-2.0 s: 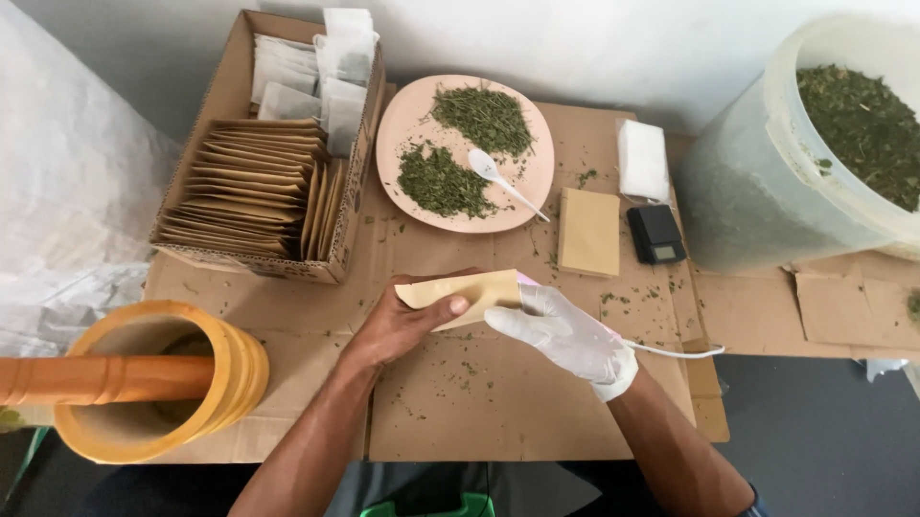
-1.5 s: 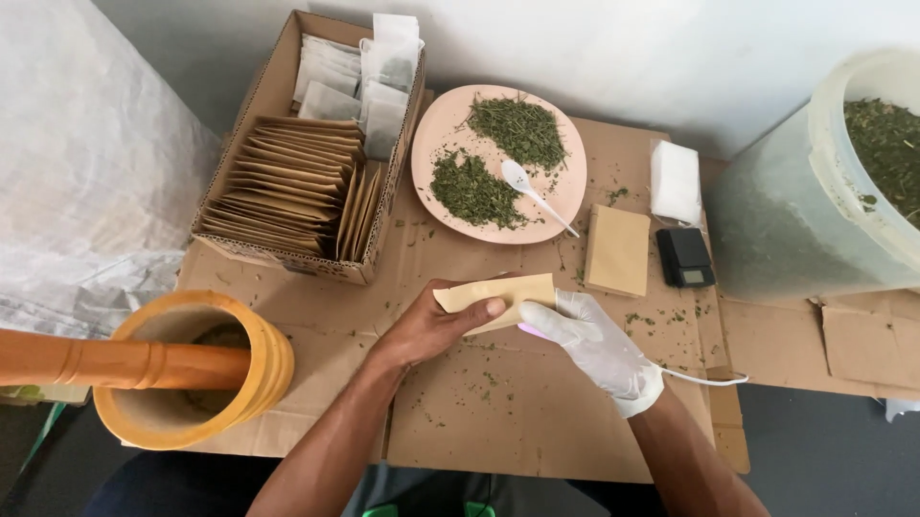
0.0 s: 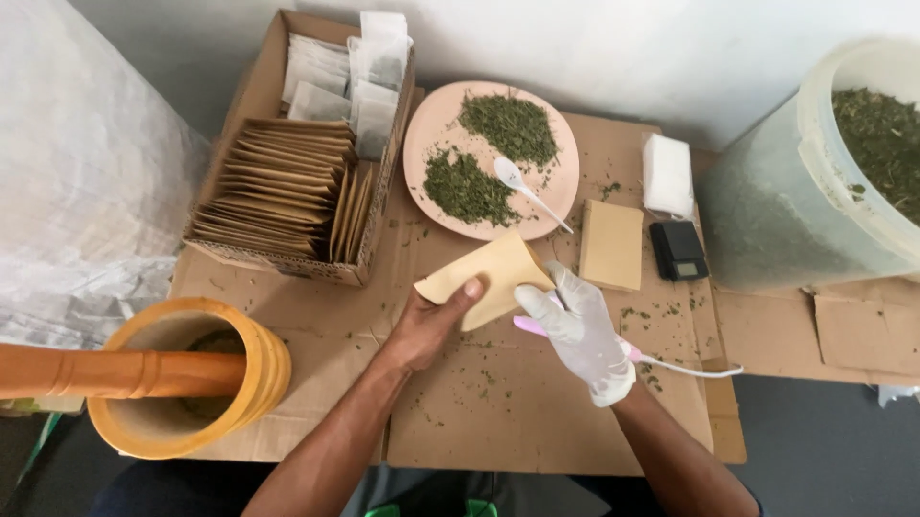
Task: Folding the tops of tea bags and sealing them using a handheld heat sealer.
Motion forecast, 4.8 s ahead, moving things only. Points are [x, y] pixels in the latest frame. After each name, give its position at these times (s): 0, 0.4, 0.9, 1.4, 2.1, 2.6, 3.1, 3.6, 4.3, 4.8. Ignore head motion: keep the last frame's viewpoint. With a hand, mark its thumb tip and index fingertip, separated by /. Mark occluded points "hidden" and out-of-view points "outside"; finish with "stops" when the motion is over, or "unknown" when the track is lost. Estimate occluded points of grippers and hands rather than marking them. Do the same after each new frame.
brown paper tea pouch: [489, 279] [481, 315] [485, 326] [486, 338] [481, 336] [498, 301] [489, 279] [490, 279] [504, 300] [502, 303]
pink handheld heat sealer: [572, 332] [572, 332] [572, 332] [572, 332] [572, 332] [572, 332] [582, 331] [616, 308] [567, 299] [561, 298]
left hand: [483, 286]/[493, 284] [494, 298]/[498, 279] [477, 289]/[482, 274] [481, 293]/[481, 281] [472, 288]/[480, 286] [491, 303]/[498, 278] [473, 282]/[480, 265] [472, 279]/[481, 267] [494, 303]/[505, 287] [490, 301]/[500, 271]
right hand: [510, 287]/[515, 260] [507, 315]/[516, 292] [505, 293]/[503, 286] [507, 301]/[503, 294] [510, 301]/[506, 300] [526, 277]/[527, 273] [568, 361]/[585, 305] [583, 322]/[603, 274] [544, 305]/[550, 266] [542, 308]/[548, 275]

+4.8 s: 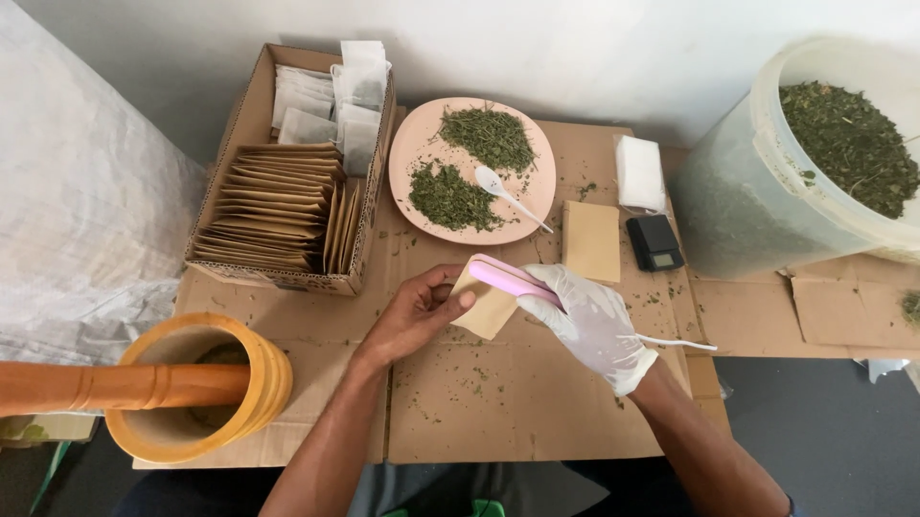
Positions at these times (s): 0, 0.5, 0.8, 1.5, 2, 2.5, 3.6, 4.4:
brown paper tea pouch: [486, 300] [478, 304] [477, 307] [473, 315] [473, 314] [477, 293] [490, 286] [493, 288]
pink handheld heat sealer: [529, 287] [508, 293] [509, 293] [510, 289] [510, 286] [513, 281] [541, 283] [545, 283]
left hand: [473, 299]/[482, 271] [473, 299]/[477, 264] [472, 300]/[477, 265] [472, 297]/[476, 262] [470, 296]/[473, 257] [469, 286]/[479, 273] [466, 277]/[481, 271] [464, 278]/[481, 274]
right hand: [524, 303]/[528, 272] [508, 308]/[508, 282] [511, 305]/[506, 279] [509, 300]/[505, 277] [507, 297]/[505, 271] [508, 292]/[509, 268] [532, 270]/[521, 286] [536, 268]/[524, 280]

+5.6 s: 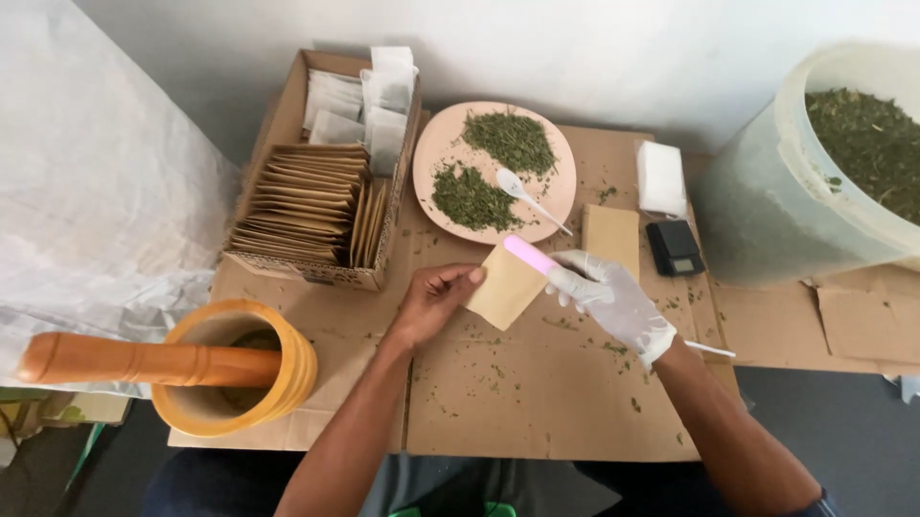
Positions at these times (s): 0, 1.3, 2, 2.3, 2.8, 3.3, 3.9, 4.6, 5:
brown paper tea pouch: [507, 284] [505, 287] [510, 289] [507, 292] [503, 293] [501, 292] [497, 276] [470, 234] [487, 238]
pink handheld heat sealer: [556, 273] [553, 277] [557, 286] [556, 284] [551, 279] [547, 279] [581, 266] [560, 309] [562, 318]
left hand: [479, 275]/[493, 268] [477, 276]/[492, 269] [478, 281]/[493, 269] [477, 282]/[488, 269] [475, 279]/[488, 269] [475, 279]/[486, 265] [464, 267]/[472, 256] [437, 244]/[446, 236] [454, 245]/[464, 239]
right hand: [549, 269]/[541, 268] [532, 276]/[543, 256] [552, 280]/[541, 278] [551, 277]/[542, 273] [542, 283]/[548, 257] [541, 286]/[549, 259] [557, 273]/[569, 236] [550, 324]/[554, 285] [555, 271]/[555, 253]

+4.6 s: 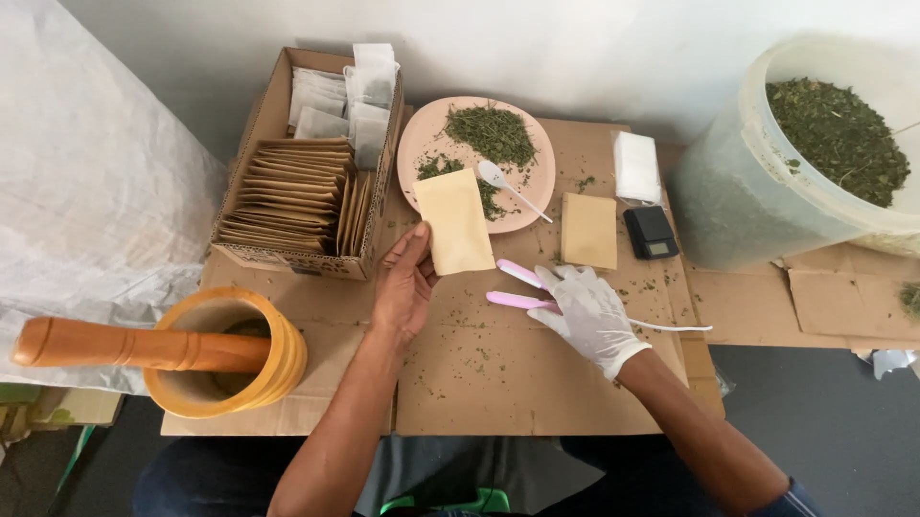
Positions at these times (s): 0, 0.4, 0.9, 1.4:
brown paper tea pouch: [454, 221] [471, 224] [483, 230] [494, 244]
left hand: [422, 231]/[431, 223] [439, 231]/[448, 225] [453, 235]/[462, 229] [448, 253]/[416, 202]
right hand: [535, 308]/[537, 270] [536, 253]/[535, 236] [521, 240]/[520, 229] [535, 243]/[531, 244]

